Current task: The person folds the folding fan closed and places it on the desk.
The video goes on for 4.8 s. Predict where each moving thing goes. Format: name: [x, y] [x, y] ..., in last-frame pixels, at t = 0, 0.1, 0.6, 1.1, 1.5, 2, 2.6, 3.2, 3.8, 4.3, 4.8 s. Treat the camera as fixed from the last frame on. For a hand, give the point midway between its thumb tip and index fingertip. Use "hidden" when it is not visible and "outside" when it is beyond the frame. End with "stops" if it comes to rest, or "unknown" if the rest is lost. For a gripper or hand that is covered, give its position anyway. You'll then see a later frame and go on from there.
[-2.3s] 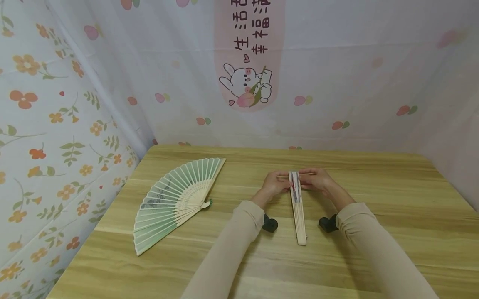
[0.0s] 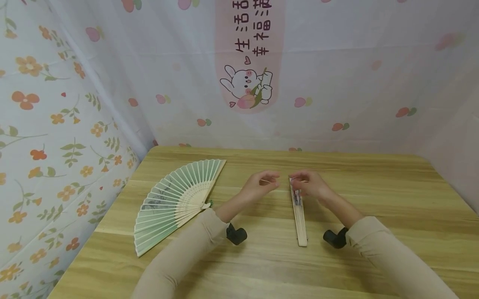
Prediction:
left hand: [282, 180] [279, 181] [253, 194] [221, 206] [190, 212] [159, 227] [142, 239] [138, 247] stops
right hand: [294, 180] [292, 180] [281, 179] [267, 177] [253, 176] [240, 176] [229, 178] [218, 182] stops

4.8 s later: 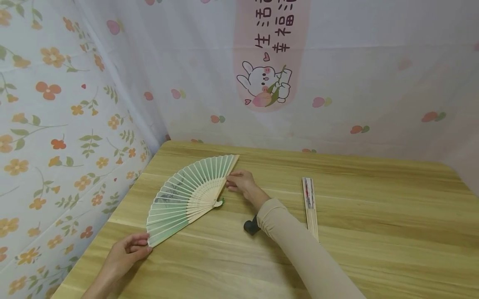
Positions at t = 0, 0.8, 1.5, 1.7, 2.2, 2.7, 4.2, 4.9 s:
green folding fan with bamboo ribs: [190, 192] [191, 192] [194, 192] [194, 193] [194, 194] [197, 194] [210, 189] [234, 175]
left hand: [151, 243] [150, 241] [151, 242] [151, 242] [152, 242] [156, 242] [157, 236] [171, 204]
right hand: [230, 177] [232, 177] [234, 179] [234, 179] [234, 180] [234, 180] [253, 185] [276, 185]

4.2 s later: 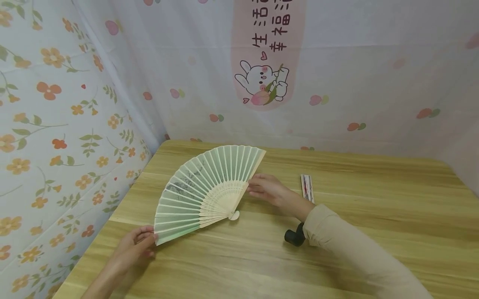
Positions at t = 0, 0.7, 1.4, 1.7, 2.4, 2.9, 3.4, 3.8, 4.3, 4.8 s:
green folding fan with bamboo ribs: [210, 187] [233, 173] [250, 164] [253, 161] [257, 159] [257, 158] [257, 158] [256, 156] [260, 156] [260, 157]
left hand: [157, 233] [172, 202] [183, 176] [185, 173] [190, 175] [189, 175] [188, 175] [187, 173] [189, 172] [190, 169]
right hand: [252, 182] [274, 182] [290, 182] [292, 180] [298, 178] [305, 173] [316, 168] [321, 166] [325, 165] [328, 164]

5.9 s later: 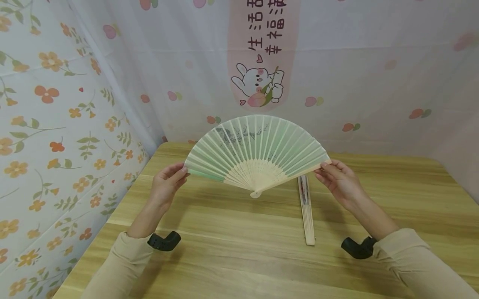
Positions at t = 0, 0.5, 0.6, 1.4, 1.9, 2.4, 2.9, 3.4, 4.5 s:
green folding fan with bamboo ribs: [257, 155] [257, 159] [257, 158] [258, 163] [259, 165] [260, 168] [261, 171] [263, 174] [264, 178]
left hand: [188, 166] [189, 165] [189, 165] [192, 165] [195, 165] [198, 165] [202, 164] [207, 164] [213, 162]
right hand: [326, 164] [324, 164] [325, 164] [323, 163] [323, 163] [322, 163] [320, 163] [318, 164] [315, 164]

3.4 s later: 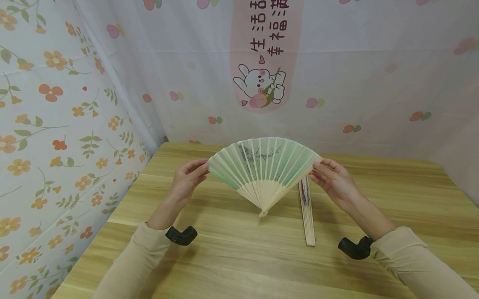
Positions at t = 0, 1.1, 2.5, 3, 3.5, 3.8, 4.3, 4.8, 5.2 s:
green folding fan with bamboo ribs: [264, 174] [265, 178] [266, 183] [267, 185] [267, 186] [267, 187] [267, 188] stops
left hand: [209, 163] [215, 162] [224, 162] [227, 163] [229, 163] [229, 163] [232, 161] [234, 159] [237, 159]
right hand: [319, 165] [317, 164] [312, 168] [311, 168] [309, 169] [309, 169] [307, 168] [302, 168] [298, 168]

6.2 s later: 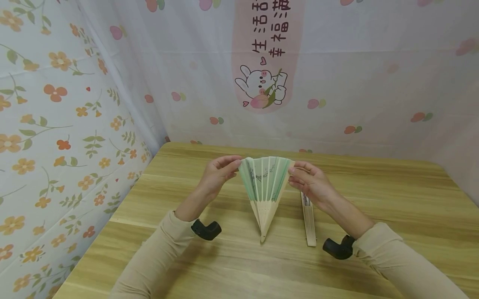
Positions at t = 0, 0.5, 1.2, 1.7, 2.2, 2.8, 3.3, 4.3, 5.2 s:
left hand: [243, 161] [247, 160] [250, 161] [251, 161] [254, 161] [256, 161] [258, 163] [264, 171] [263, 172]

